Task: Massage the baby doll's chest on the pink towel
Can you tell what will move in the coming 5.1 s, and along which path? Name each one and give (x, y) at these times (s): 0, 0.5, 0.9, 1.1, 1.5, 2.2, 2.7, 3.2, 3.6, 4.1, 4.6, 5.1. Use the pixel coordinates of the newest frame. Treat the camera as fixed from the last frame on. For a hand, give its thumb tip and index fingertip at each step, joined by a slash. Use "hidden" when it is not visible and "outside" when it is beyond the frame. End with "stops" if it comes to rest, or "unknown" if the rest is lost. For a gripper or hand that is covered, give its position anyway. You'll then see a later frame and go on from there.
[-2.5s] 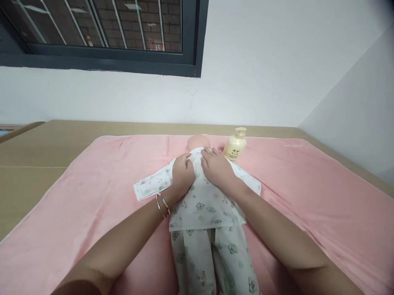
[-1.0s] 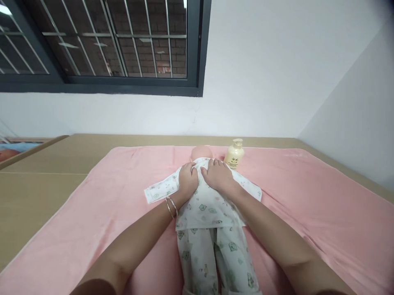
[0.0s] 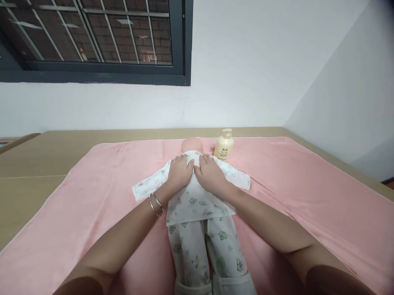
left hand: (191, 160)/(189, 161) (193, 167)/(191, 161) (190, 163)/(188, 161) (190, 164)/(188, 163) (191, 165)/(194, 160) (190, 162)/(188, 158) (189, 163)/(187, 162) (188, 164)/(188, 164) stops

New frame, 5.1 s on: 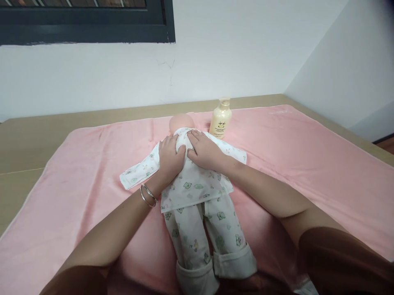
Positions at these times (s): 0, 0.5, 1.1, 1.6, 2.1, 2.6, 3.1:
left hand: (181, 147)/(180, 136) (182, 145)/(178, 138) (181, 145)/(181, 140) (181, 147)/(180, 141) (182, 147)/(181, 141) (180, 144)/(180, 137) (174, 147)/(171, 136)
right hand: (189, 149)/(187, 133) (188, 146)/(191, 134) (186, 149)/(188, 136) (187, 146)/(189, 135) (187, 143)/(188, 134) (190, 137)/(189, 140) (184, 149)/(180, 138)

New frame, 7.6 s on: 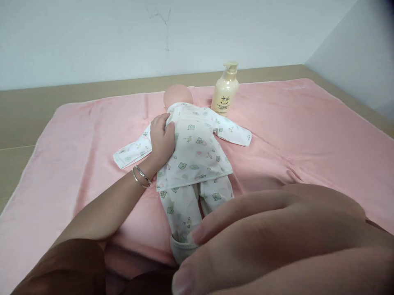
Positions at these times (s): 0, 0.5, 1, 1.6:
left hand: (171, 124)/(174, 117) (171, 124)/(173, 117) (173, 102)/(182, 99) (151, 23)/(172, 38)

